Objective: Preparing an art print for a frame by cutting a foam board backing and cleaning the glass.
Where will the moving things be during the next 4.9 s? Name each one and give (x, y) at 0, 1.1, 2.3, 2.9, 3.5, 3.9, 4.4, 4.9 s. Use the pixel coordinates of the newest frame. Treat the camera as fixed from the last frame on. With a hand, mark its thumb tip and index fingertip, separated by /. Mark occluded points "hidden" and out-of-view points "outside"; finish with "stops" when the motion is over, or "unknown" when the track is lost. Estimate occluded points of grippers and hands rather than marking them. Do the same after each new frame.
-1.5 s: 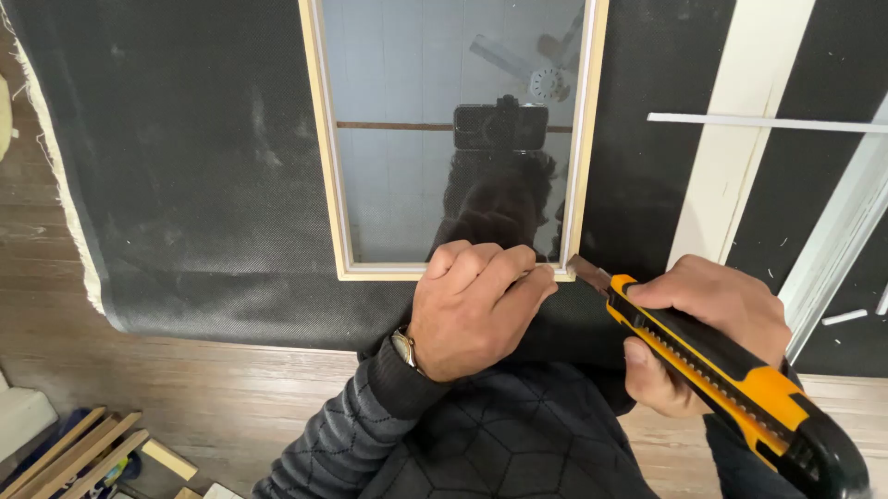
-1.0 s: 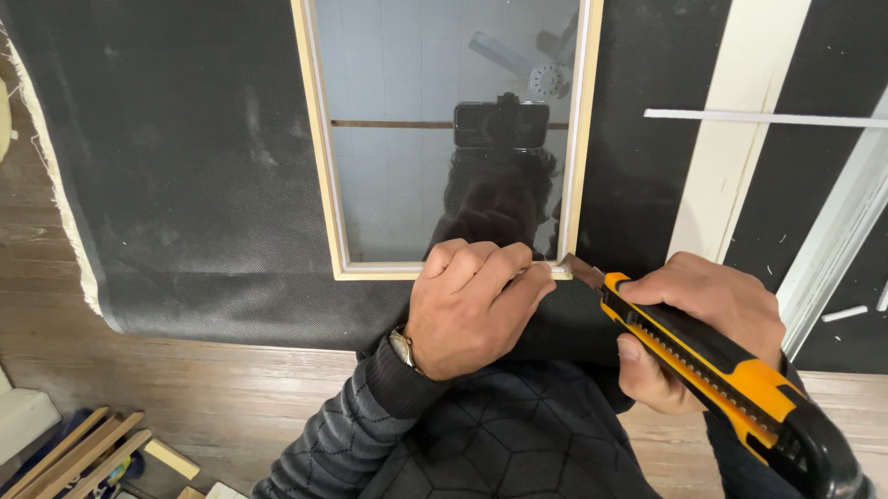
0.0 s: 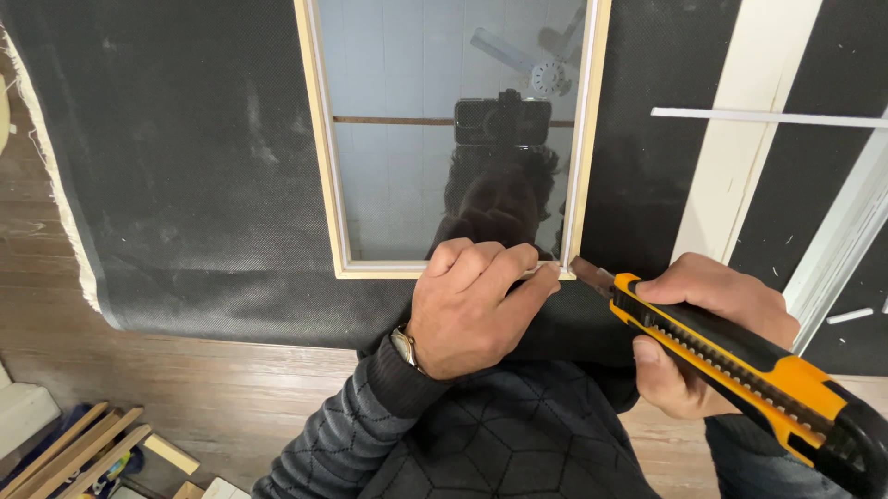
orange and black utility knife: (721, 360) outside (721, 482) (725, 483) (729, 482) (735, 484) (738, 483) (725, 473)
thin white foam strip: (409, 263) (307, 420) (520, 385) stops
left hand: (535, 289)/(554, 264) outside (642, 400)/(679, 389) (640, 384)/(677, 373) (637, 386)/(669, 369) (637, 385)/(663, 367) stops
right hand: (636, 334)/(654, 280) outside (658, 473)/(672, 425) (647, 468)/(676, 415) (636, 468)/(672, 414) (637, 469)/(673, 413) (637, 468)/(673, 413) (628, 461)/(669, 410)

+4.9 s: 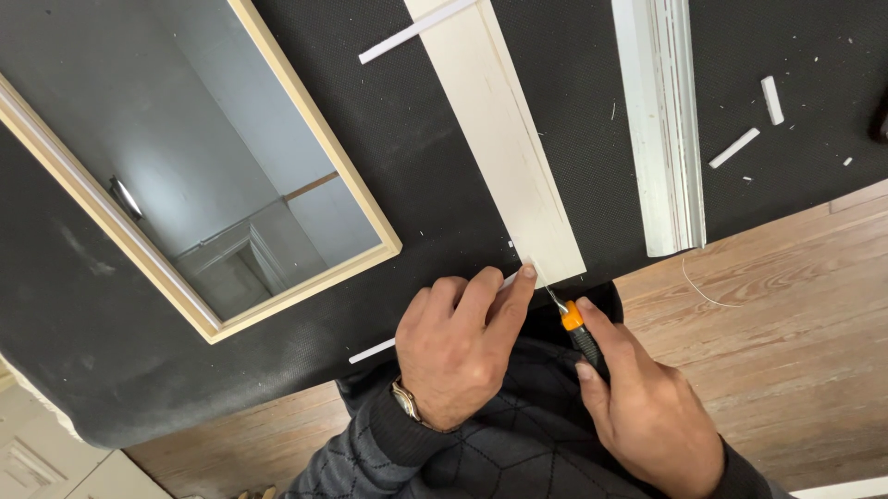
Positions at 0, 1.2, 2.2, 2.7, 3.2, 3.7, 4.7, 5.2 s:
orange and black utility knife: (587, 347) (579, 351) (410, 227) stops
thin white foam strip: (388, 344) (386, 352) (290, 385) (384, 298) (436, 240) (473, 198) (327, 268) (327, 270)
left hand: (517, 293)/(525, 264) (511, 306)/(523, 267) (413, 351)/(405, 316) (290, 361)/(270, 343) (180, 344)/(154, 347) (180, 342)/(152, 345) (169, 340)/(135, 345) (163, 344)/(135, 341)
right hand: (579, 368)/(593, 303) (582, 366)/(591, 307) (476, 312)/(466, 295) (560, 216)/(564, 213) unknown

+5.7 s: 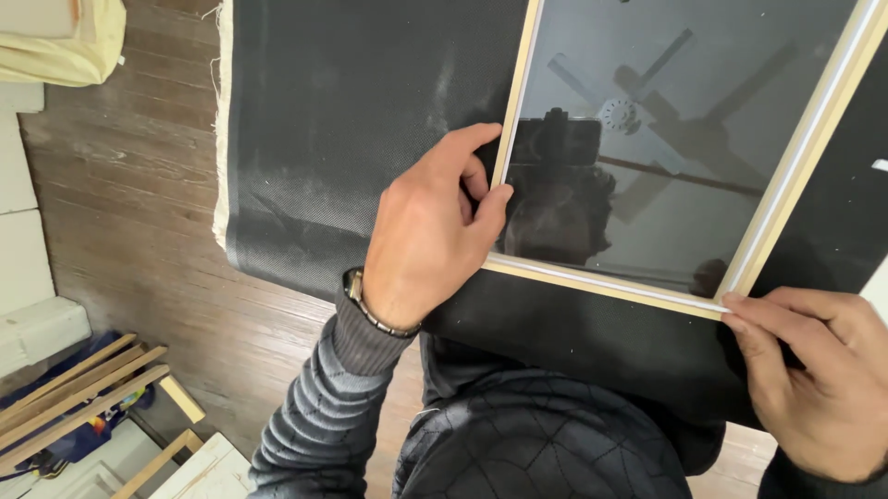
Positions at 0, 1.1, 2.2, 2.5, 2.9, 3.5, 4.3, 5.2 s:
thin white foam strip: (606, 281) (598, 289) (588, 280) (598, 282) (546, 276) (543, 273) (596, 300) (553, 314)
wooden picture frame with glass: (669, 128) (669, 128) (669, 128) (669, 128) (669, 128) (669, 128) (669, 128) (599, 135)
left hand: (503, 196)/(490, 130) (502, 192)/(493, 134) (480, 196)/(467, 138) (507, 228)/(505, 193) (667, 330)/(693, 303) (656, 324)/(684, 294) (489, 244)/(475, 219) (450, 224)/(441, 163)
right hand: (738, 322)/(745, 309) (705, 326)/(719, 302) (678, 327)/(701, 302) (699, 342)/(721, 293) (719, 330)/(701, 299) (712, 324)/(684, 285) (706, 366)/(742, 290) (678, 273)/(699, 295)

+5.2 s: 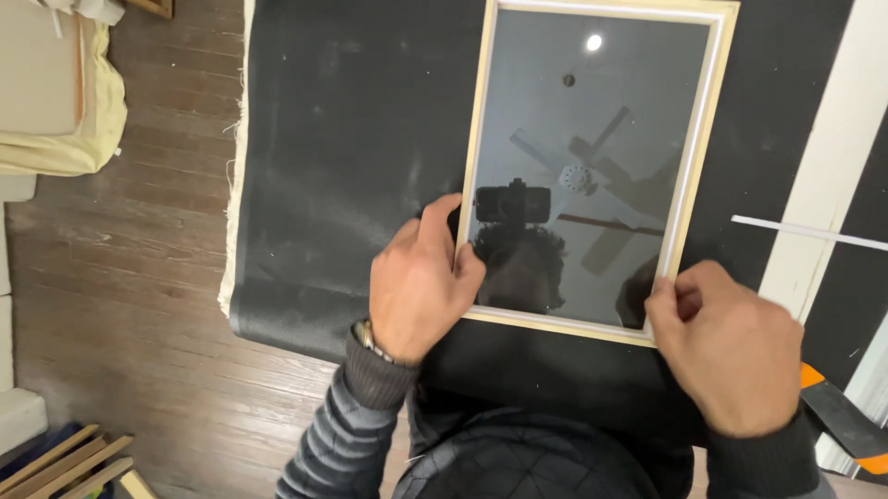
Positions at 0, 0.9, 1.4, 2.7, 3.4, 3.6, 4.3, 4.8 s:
thin white foam strip: (558, 322) (556, 298) stops
wooden picture frame with glass: (586, 169) (586, 149) stops
flat wooden-handled brush: hidden hidden hidden (753, 80) (732, 279) (768, 362) (676, 153) (625, 256)
left hand: (464, 248)/(456, 197) outside/(474, 22) outside outside outside/(425, 26) outside/(432, 33) (438, 6)/(431, 29) (440, 17)/(433, 42)
right hand: (659, 281)/(678, 299) outside unknown

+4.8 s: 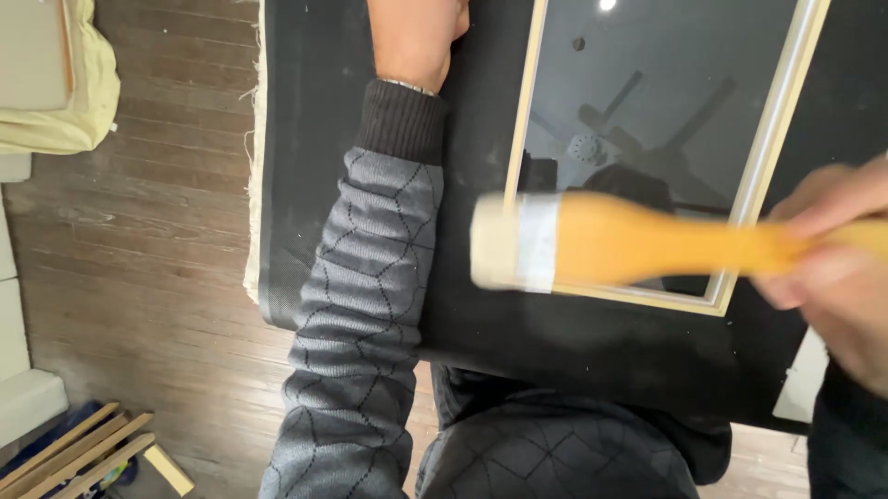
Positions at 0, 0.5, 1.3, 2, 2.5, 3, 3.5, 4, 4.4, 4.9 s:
flat wooden-handled brush: (673, 245) (657, 309) (624, 90) (729, 59) (708, 218) (744, 288) (764, 313) (771, 176) (783, 50) (610, 254)
left hand: outside/(452, 5) outside/(466, 8) outside outside outside outside outside outside outside outside/(439, 13)
right hand: (786, 264)/(758, 241) (703, 321)/(683, 304) (657, 114)/(630, 121) (762, 112)/(740, 112) (773, 204)/(741, 201) (824, 260)/(783, 265) (837, 279)/(805, 272) (840, 187)/(798, 180) (839, 91)/(804, 80) (660, 240)/(626, 215)

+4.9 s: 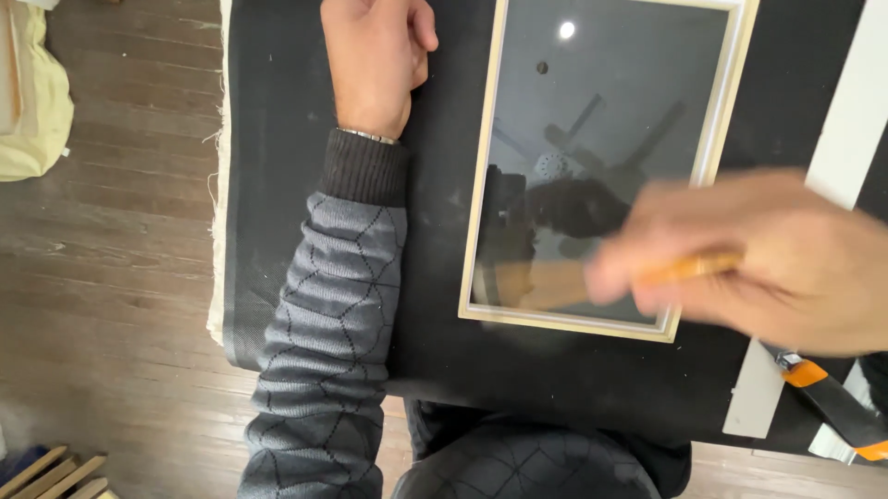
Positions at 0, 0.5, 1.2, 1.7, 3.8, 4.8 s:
flat wooden-handled brush: (597, 280) (648, 322) (625, 235) (626, 140) hidden (672, 363)
left hand: outside/(420, 39) outside/(418, 36) outside/(426, 40) outside/(426, 37) outside/(420, 25) outside
right hand: (644, 265)/(611, 242) (644, 373)/(636, 335) (606, 292)/(615, 243) (617, 174)/(645, 143) (609, 58)/(580, 48) (726, 290)/(690, 282)

